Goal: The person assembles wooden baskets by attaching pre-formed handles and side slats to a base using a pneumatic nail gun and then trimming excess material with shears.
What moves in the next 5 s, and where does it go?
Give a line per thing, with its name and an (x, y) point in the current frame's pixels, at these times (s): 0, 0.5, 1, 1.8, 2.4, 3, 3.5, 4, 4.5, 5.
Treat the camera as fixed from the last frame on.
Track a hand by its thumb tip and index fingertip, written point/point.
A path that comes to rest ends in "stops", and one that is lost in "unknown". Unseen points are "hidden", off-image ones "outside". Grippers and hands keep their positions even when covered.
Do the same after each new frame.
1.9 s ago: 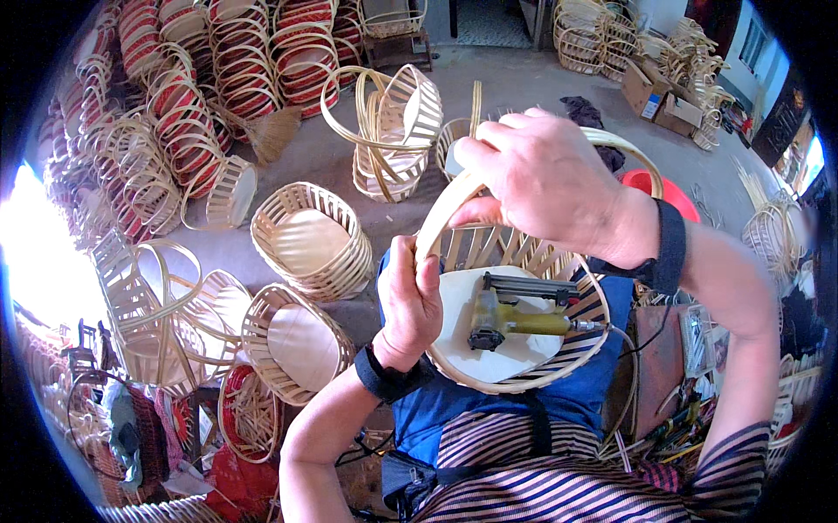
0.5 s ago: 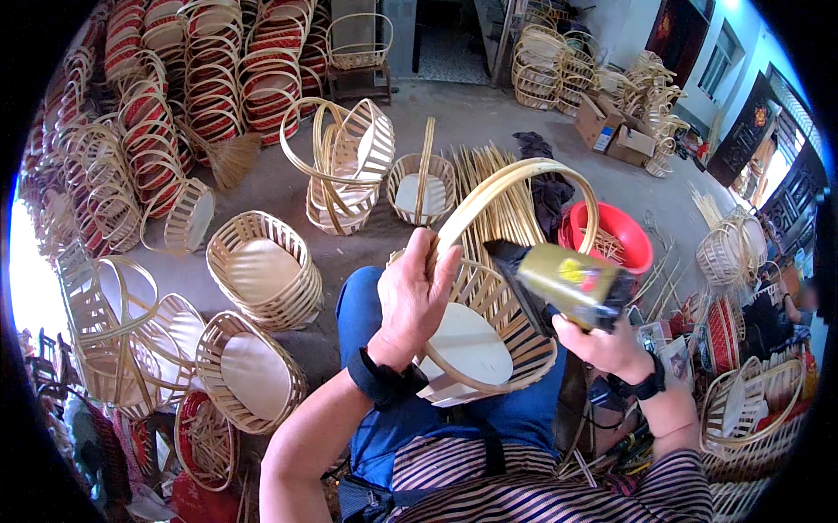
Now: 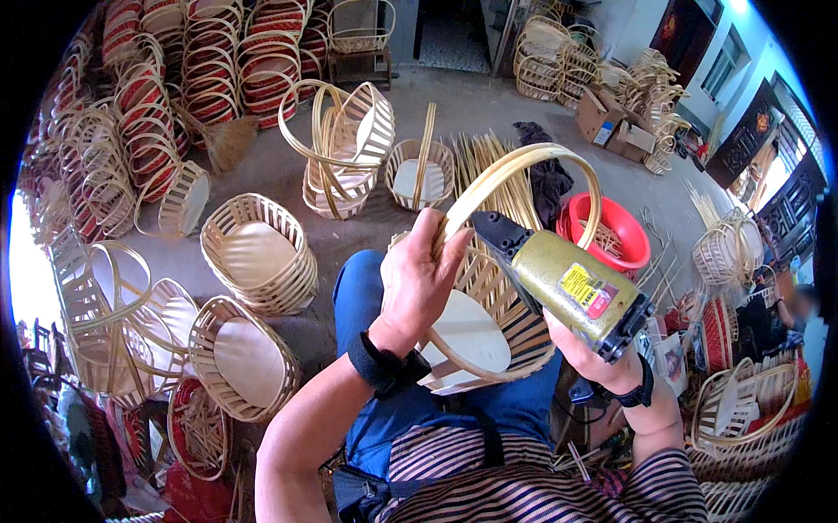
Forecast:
slatted basket with triple-strip handle: (471, 314) (476, 315) (431, 295) (436, 314) (444, 308) (447, 309) (442, 329) (430, 311) (404, 297) (419, 309)
olive nail gun with silver magazine: (566, 285) (567, 289) (609, 363) stops
yellow nail gun with black magazine: hidden hidden hidden hidden (580, 384) (523, 382) (530, 322) (590, 372) hidden hidden
left hand: (476, 223)/(451, 223) (463, 212)/(444, 214) (367, 212)/(353, 237) (451, 314)/(456, 240) (472, 324)/(485, 253) (480, 323)/(493, 251) (472, 318)/(455, 227) (440, 291)/(417, 208) (393, 247)/(380, 184) (443, 266)/(409, 199)
right hand: (563, 312)/(552, 289) (559, 324)/(566, 280) (610, 356)/(606, 357) (630, 417)/(638, 420) (572, 403)/(568, 395) (521, 402)/(517, 380) (531, 343)/(528, 316) (587, 374)/(594, 358) (604, 417)/(627, 413) (602, 400)/(622, 390)

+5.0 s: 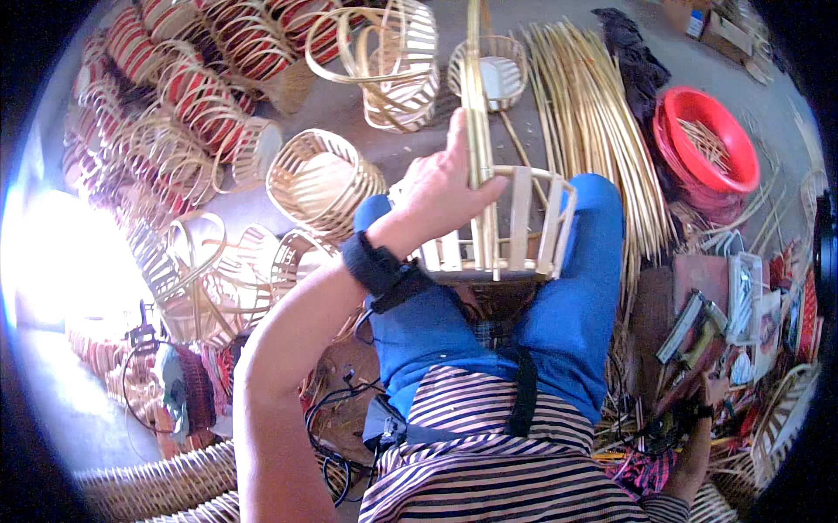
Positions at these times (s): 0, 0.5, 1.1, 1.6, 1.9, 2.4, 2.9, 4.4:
slatted basket with triple-strip handle: (484, 222) (474, 214) (485, 209) (506, 209) (507, 207) (388, 158) (362, 208) (277, 120)
white-handled shears: hidden hidden (712, 345) (581, 274) (573, 266) (595, 275) (513, 253) hidden
left hand: (508, 173)/(462, 100) (472, 151)/(443, 92) (500, 143)/(460, 90) (538, 147)/(487, 91) (547, 142)/(491, 88) (247, 166)/(255, 161) (263, 243)/(281, 243) (222, 135)/(212, 130)
right hand: (695, 351)/(716, 345) (695, 358)/(725, 353) (707, 343)/(707, 340) (608, 306)/(613, 273) (598, 292)/(602, 261) (595, 305)/(579, 288) (536, 267)/(495, 275) (690, 308)/(706, 296)

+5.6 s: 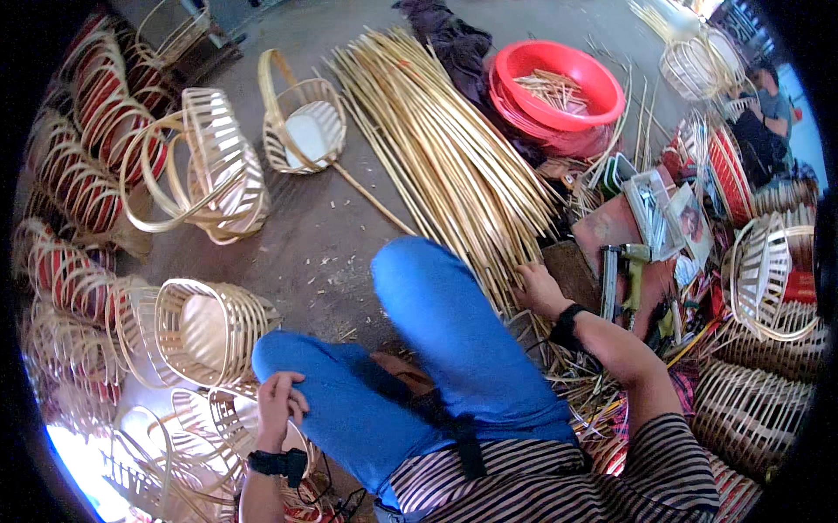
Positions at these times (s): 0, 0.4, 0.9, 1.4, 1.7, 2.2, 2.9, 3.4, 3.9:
long bamboo strip: hidden hidden (465, 193) (505, 235) (394, 152) (310, 264) (339, 276) (385, 118) (489, 34)
left hand: (295, 363)/(310, 372) (266, 367)/(291, 386) (284, 355)/(306, 376) (320, 318)/(328, 317) (307, 265)/(293, 236) (247, 293)/(232, 300) (329, 291)/(324, 306) (285, 270)/(256, 251) (257, 321)/(251, 334)
right hand: (524, 281)/(525, 259) (510, 245)/(510, 227) (502, 238)/(507, 233) (582, 329)/(576, 332) (586, 336)/(588, 324) (500, 186)/(506, 172) (496, 208)/(499, 220) (539, 190)/(542, 199) (606, 182)/(596, 194)

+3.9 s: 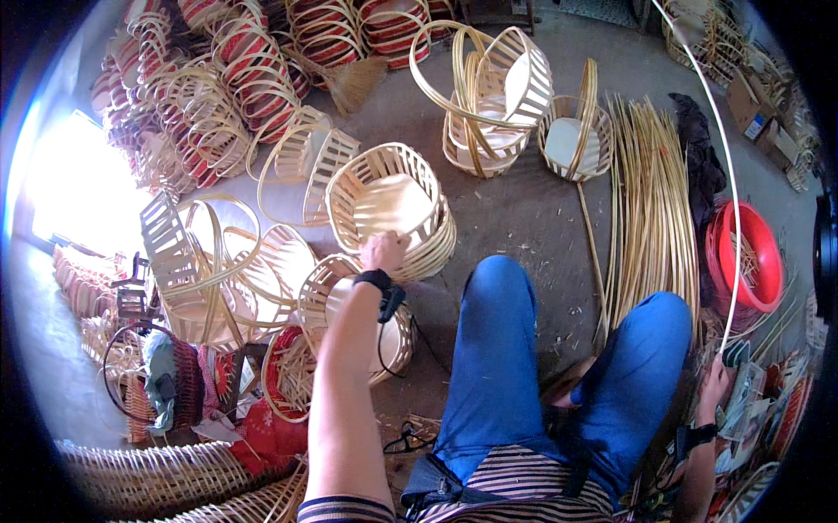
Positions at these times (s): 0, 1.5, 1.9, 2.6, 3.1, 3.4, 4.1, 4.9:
yellow nail gun with black magazine: (686, 477) (686, 477) (667, 467) (654, 469) (673, 477) (696, 451) (633, 424) (671, 405)
long bamboo strip: (731, 177) (554, 109) (569, 96) (574, 87) (591, 187) (590, 205) (622, 226) (622, 217)
oval slatted basket: (384, 200) (580, 301) (579, 300) (566, 295) (607, 330) (599, 332) (611, 348) (616, 342)
left hand: (419, 228)/(400, 233) (542, 299)/(589, 229) (548, 291)/(587, 224) (547, 300)/(567, 214) (588, 316)/(624, 241) (593, 314)/(627, 239) (620, 316)/(656, 238) (617, 316)/(615, 196)
right hand: (728, 346)/(714, 351) (542, 342)/(534, 347) (680, 463)/(698, 462) (694, 465)/(706, 468) (671, 463)/(681, 472) (688, 447)/(699, 441) (617, 437)/(625, 421) (650, 424)/(659, 395)

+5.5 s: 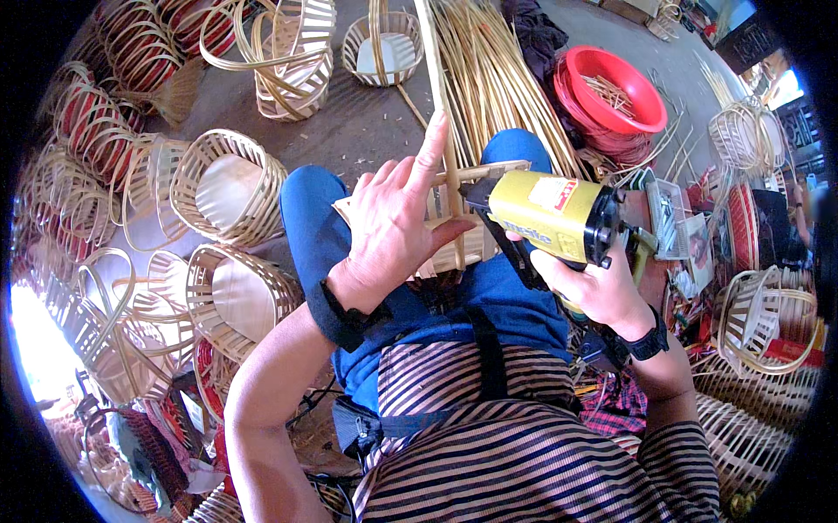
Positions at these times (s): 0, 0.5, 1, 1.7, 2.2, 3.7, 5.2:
yellow nail gun with black magazine: (550, 220) (540, 215) (624, 266) hidden hidden (656, 312) (656, 312)
long bamboo strip: (435, 72) (440, 85) (355, 34) (346, 62) (97, 156) (283, 70) outside
oval slatted basket: (439, 220) (437, 227) (428, 203) (413, 210) (402, 172) (393, 189) (444, 170)
left hand: (467, 220)/(443, 103) (472, 217)/(450, 103) (410, 178)/(369, 82) outside (117, 156)/(166, 175) (198, 132)/(211, 181) outside
right hand: (546, 251)/(538, 212) (544, 243)/(533, 212) (617, 280)/(625, 264) (600, 224)/(619, 191) (458, 247)/(459, 239) (432, 24)/outside (588, 50)/(582, 61)

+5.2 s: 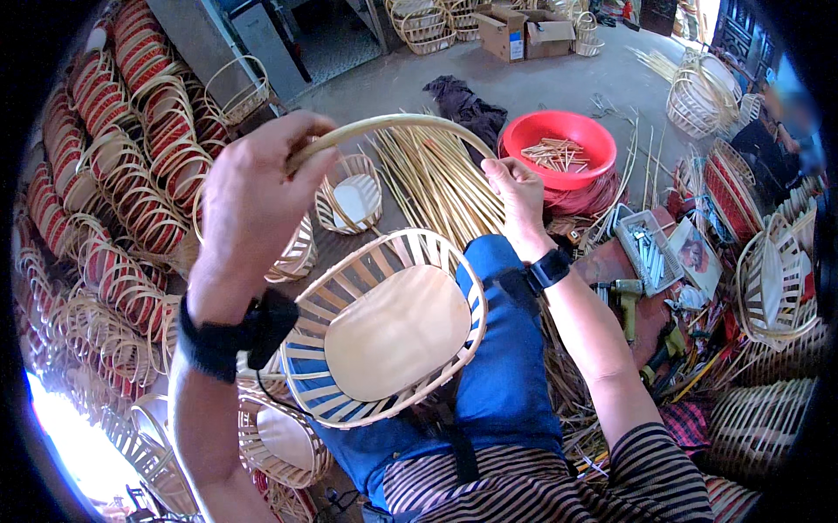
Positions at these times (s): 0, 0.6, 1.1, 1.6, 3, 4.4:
yellow nail gun with black magazine: (668, 346) (668, 346) hidden hidden hidden (495, 390)
long bamboo strip: (380, 122) (306, 128) (291, 206) (240, 181) (350, 248) (372, 261)
oval slatted basket: (386, 327) (414, 337) (384, 319) (387, 318) (400, 339) (405, 343)
left hand: (343, 135)/(336, 120) (378, 202)/(384, 165) (497, 230)/(475, 223) (454, 263)/(456, 249) (419, 343)/(402, 264) (435, 336)/(413, 261)
right hand: (494, 150)/(498, 161) (477, 179)/(468, 198) (485, 210)/(464, 212) (487, 259)/(461, 269) (614, 316)/(616, 313) (519, 404)/(509, 390)

